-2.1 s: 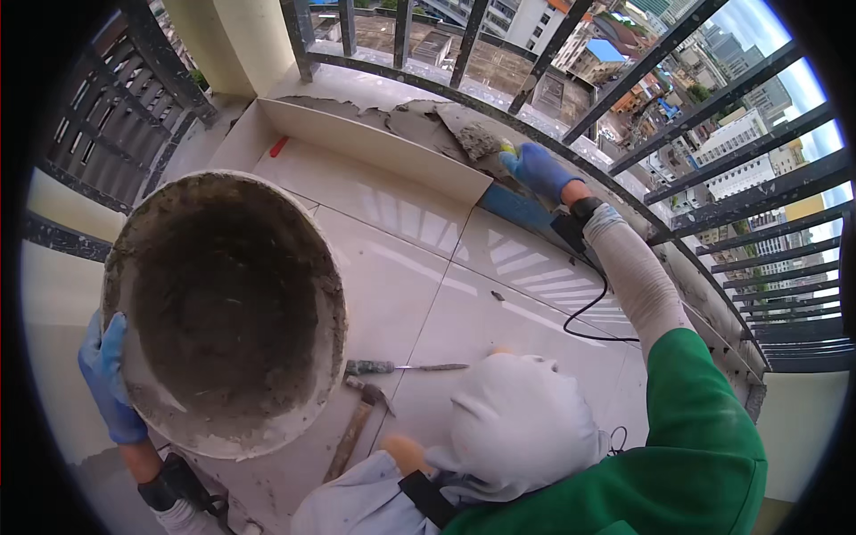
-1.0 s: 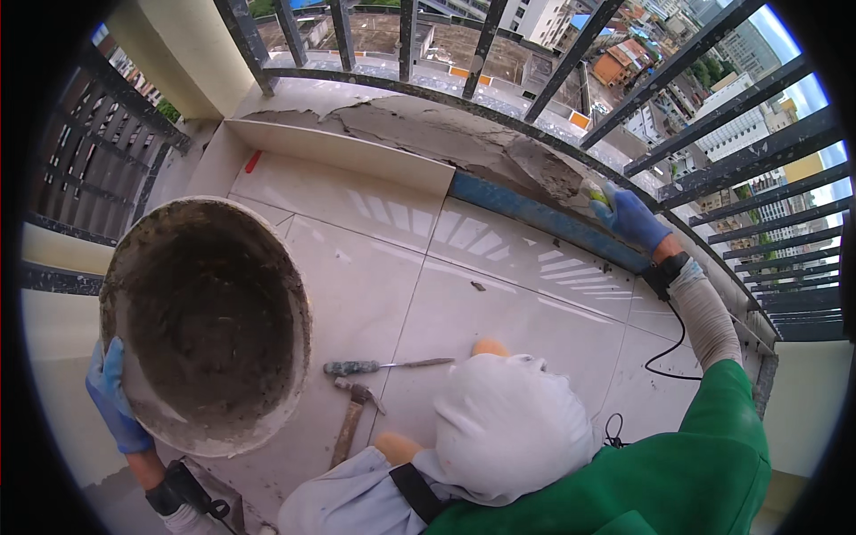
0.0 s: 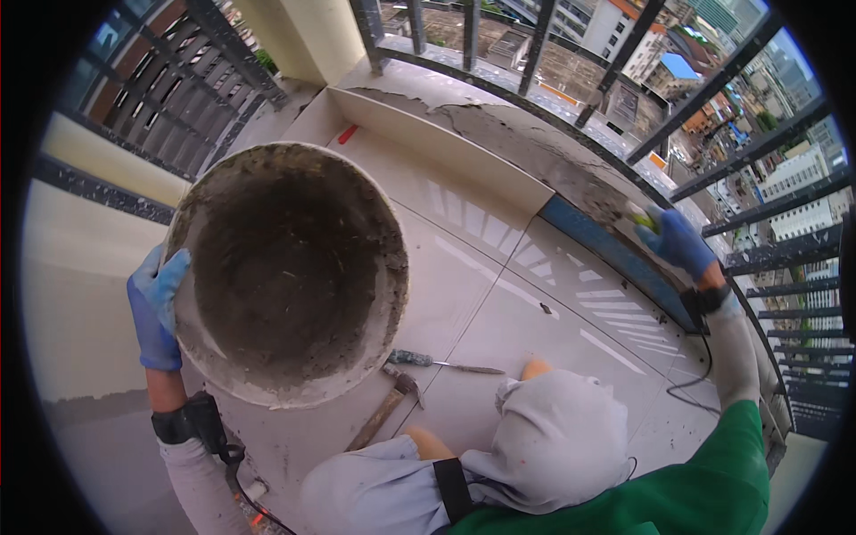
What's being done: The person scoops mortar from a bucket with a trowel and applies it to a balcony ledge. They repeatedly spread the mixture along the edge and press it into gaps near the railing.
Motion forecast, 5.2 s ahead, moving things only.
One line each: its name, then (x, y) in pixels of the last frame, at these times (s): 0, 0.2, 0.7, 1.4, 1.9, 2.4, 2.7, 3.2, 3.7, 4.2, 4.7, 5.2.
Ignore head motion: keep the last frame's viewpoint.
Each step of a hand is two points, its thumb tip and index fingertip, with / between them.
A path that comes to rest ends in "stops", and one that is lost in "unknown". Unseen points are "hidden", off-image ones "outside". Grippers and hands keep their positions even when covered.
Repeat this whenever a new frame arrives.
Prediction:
round mortar bucket: (286, 274) (291, 265) (297, 288) (284, 304) (285, 321) (283, 300) (288, 280) (279, 278) (277, 277) (286, 272) (299, 289) (305, 310)
trowel with yellow-green handle: (618, 211) (595, 198) (258, 216) (274, 283) (287, 325) (328, 279) (379, 186) (450, 30) (476, 53) (267, 203) (310, 289) (334, 310)
left hand: (181, 250)/(188, 240) (194, 229)/(197, 221) (208, 234)/(206, 223) (206, 267)/(204, 245) (211, 318)/(187, 287) (193, 289)/(188, 263) (190, 266)/(186, 242) (179, 270)/(182, 250) (190, 250)/(191, 244) (208, 222)/(208, 222) (220, 245)/(217, 225) (239, 273)/(227, 238)
right hand: (641, 228)/(650, 224) (657, 251)/(651, 218) (320, 218)/(304, 201) (316, 289)/(315, 288) (334, 323)/(334, 317) (425, 310)/(411, 300) (492, 210)/(463, 185) (498, 90)/(479, 41) (527, 118)/(510, 74) (306, 214)/(285, 195) (350, 304)/(354, 301) (365, 303)/(359, 302)

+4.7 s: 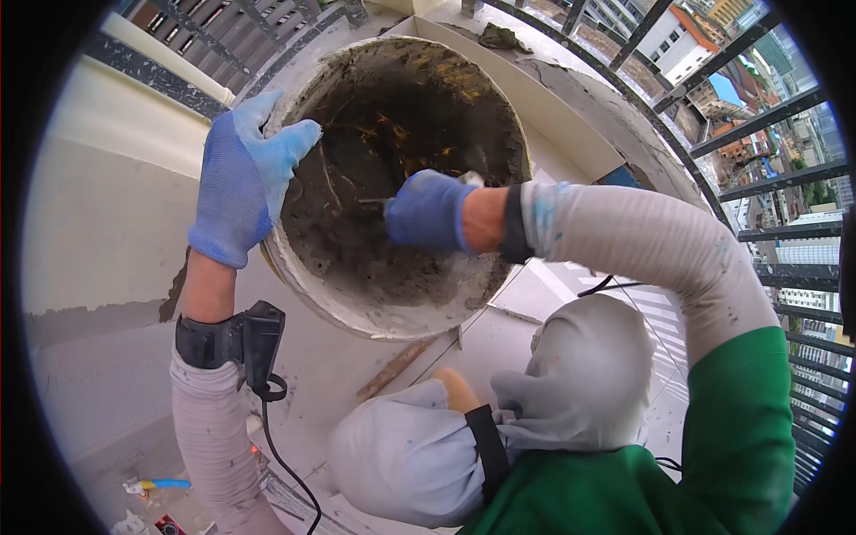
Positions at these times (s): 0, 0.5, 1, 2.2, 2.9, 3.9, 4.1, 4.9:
round mortar bucket: (395, 187) (405, 207) (400, 196) (359, 177) stops
trowel with yellow-green handle: (374, 203) (394, 231) (364, 227) (528, 18) (541, 54) (576, 73) (596, 95) (511, 37)
left hand: (315, 118)/(306, 103) (340, 149)/(322, 114) (304, 154)/(280, 130) (243, 151)/(242, 136) (257, 133)/(259, 115) (252, 139)/(254, 119) (254, 135)/(257, 116) (246, 149)/(247, 131)
right hand: (416, 226)/(420, 224) (431, 228)/(421, 227) (432, 240)/(426, 237) (560, 56)/(558, 40) (577, 74)/(581, 77) (595, 94)/(599, 95) (614, 118)/(621, 121) (542, 45)/(547, 43)

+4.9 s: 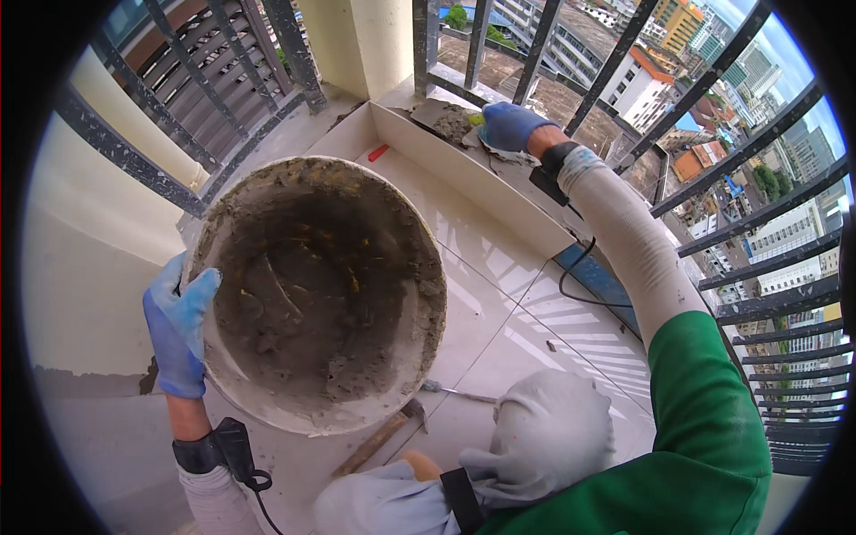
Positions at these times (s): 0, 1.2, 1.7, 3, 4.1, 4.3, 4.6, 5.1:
trowel with yellow-green handle: (455, 124) (486, 141) (472, 126) (462, 126) (462, 124) (466, 120) (515, 148) (525, 167)
left hand: (209, 272)/(208, 248) (208, 263)/(211, 247) (212, 254)/(215, 237) (206, 276)/(206, 254) (215, 258)/(216, 236) (209, 263)/(211, 248) (207, 248)/(214, 236) (217, 250)/(221, 234)
right hand: (484, 130)/(490, 125) (508, 156)/(517, 153) (495, 137)/(499, 134) (491, 137)/(500, 137) (475, 137)/(479, 136) (482, 133)/(483, 135) (529, 163)/(535, 164) (552, 188)/(564, 191)

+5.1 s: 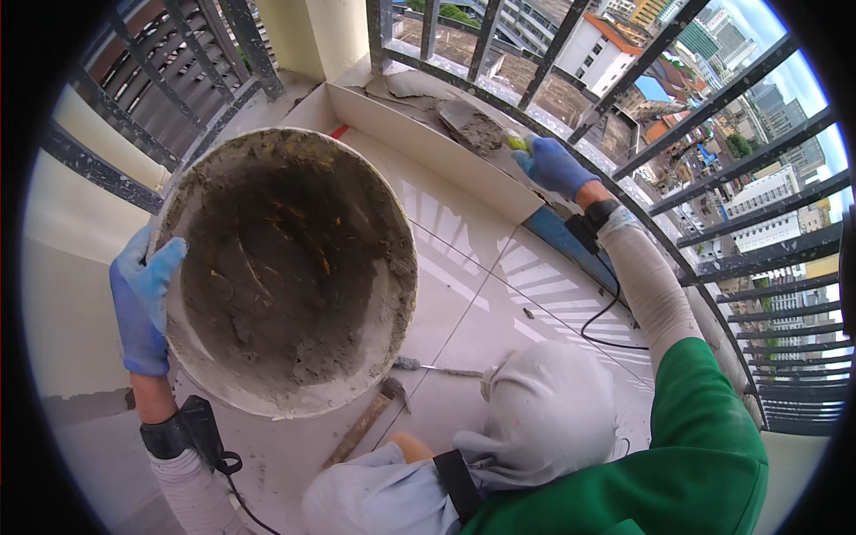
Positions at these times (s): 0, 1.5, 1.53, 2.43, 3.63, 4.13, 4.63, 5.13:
round mortar bucket: (284, 273) (283, 277) (282, 276) (281, 272) (288, 268) (291, 268) (300, 267) (280, 274)
trowel with yellow-green handle: (487, 134) (490, 127) (484, 124) (416, 103) (439, 98) (514, 163) (483, 135) (557, 169)
left hand: (174, 241)/(178, 225) (170, 254)/(172, 235) (169, 255)/(170, 236) (167, 250)/(171, 233) (177, 249)/(178, 226) (183, 235)/(184, 215) (186, 233)/(188, 210) (172, 244)/(176, 220)
right hand: (515, 153)/(528, 156) (516, 142)/(525, 145) (511, 141)/(520, 147) (448, 108)/(455, 107) (461, 110)/(466, 111) (552, 181)/(559, 175) (507, 159)/(511, 155) (568, 187)/(575, 189)

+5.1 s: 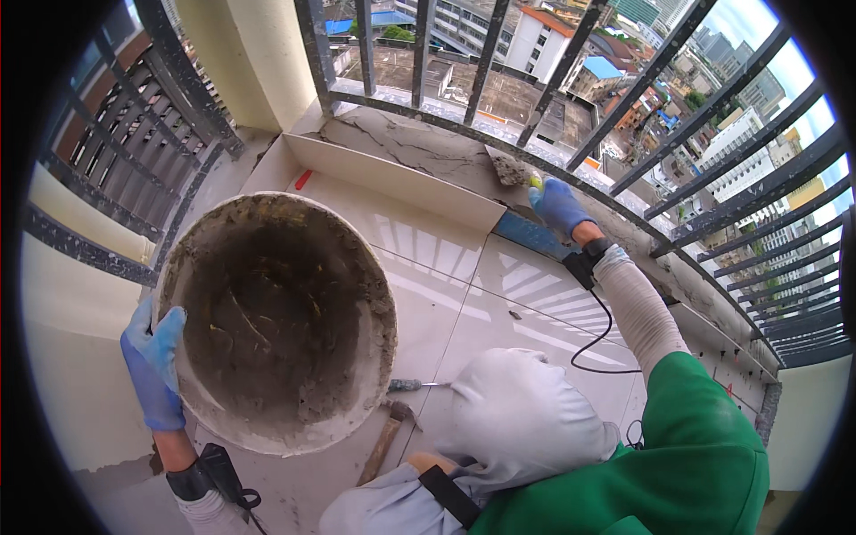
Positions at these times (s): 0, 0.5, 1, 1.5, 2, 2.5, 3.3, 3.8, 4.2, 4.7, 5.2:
round mortar bucket: (276, 324) (271, 328) (271, 319) (269, 326) (276, 323) (275, 330) (284, 323) (311, 334) (302, 355) (295, 353) (264, 331)
trowel with yellow-green handle: (516, 173) (384, 134) (347, 134) (429, 157) (352, 138) (415, 144) (543, 193) (325, 296) (284, 384) (281, 365) (354, 109)
left hand: (174, 313)/(174, 290) (175, 330)/(170, 305) (178, 314)/(173, 292) (176, 320)/(173, 297) (179, 323)/(175, 299) (175, 326)/(171, 305) (190, 299)/(184, 291) (239, 298)/(221, 283) (221, 353)/(202, 326) (211, 362)/(189, 336) (171, 350)/(166, 333)
right hand: (530, 188)/(538, 188) (398, 146)/(406, 148) (374, 131)/(381, 127) (460, 159)/(468, 156) (379, 137)/(382, 134) (448, 145)/(455, 144) (583, 211)/(582, 198) (370, 302)/(358, 298) (325, 385)/(327, 378) (348, 359)/(334, 350) (436, 166)/(406, 142)

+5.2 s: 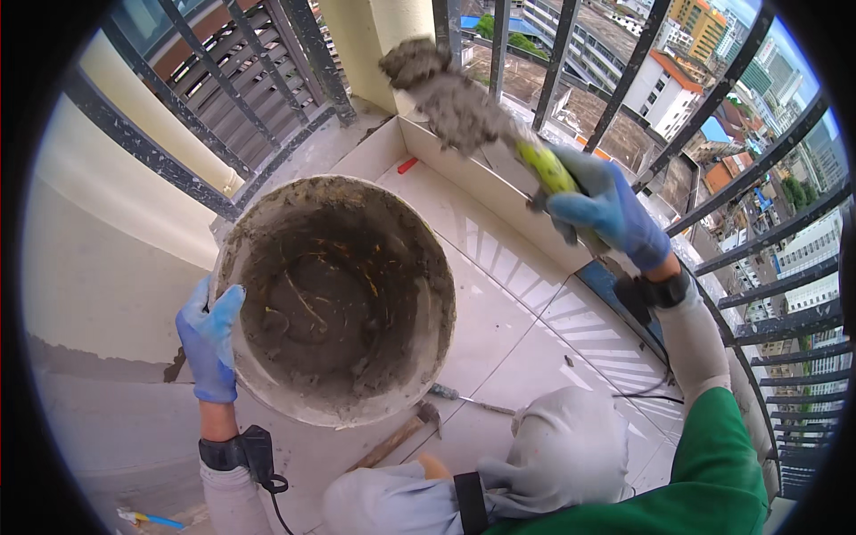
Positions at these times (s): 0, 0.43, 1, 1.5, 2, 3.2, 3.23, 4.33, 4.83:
round mortar bucket: (333, 301) (338, 299) (342, 292) (340, 296) (344, 293) (352, 290) stops
trowel with yellow-green handle: (484, 120) (455, 116) (448, 121) (449, 99) (450, 123) (458, 120) (456, 120) (541, 171) (446, 118)
left hand: (234, 289)/(233, 270) (242, 291)/(239, 273) (244, 275)/(243, 255) (242, 285)/(238, 264) (247, 277)/(244, 256) (257, 269)/(253, 244) stops
right hand: (550, 202)/(526, 167) (489, 147)/(478, 126) (481, 135)/(471, 116) (488, 134)/(479, 114) (483, 126)/(477, 115) (490, 121)/(487, 118) (486, 120)/(484, 118) (579, 183)/(568, 165) (473, 119)/(471, 117)

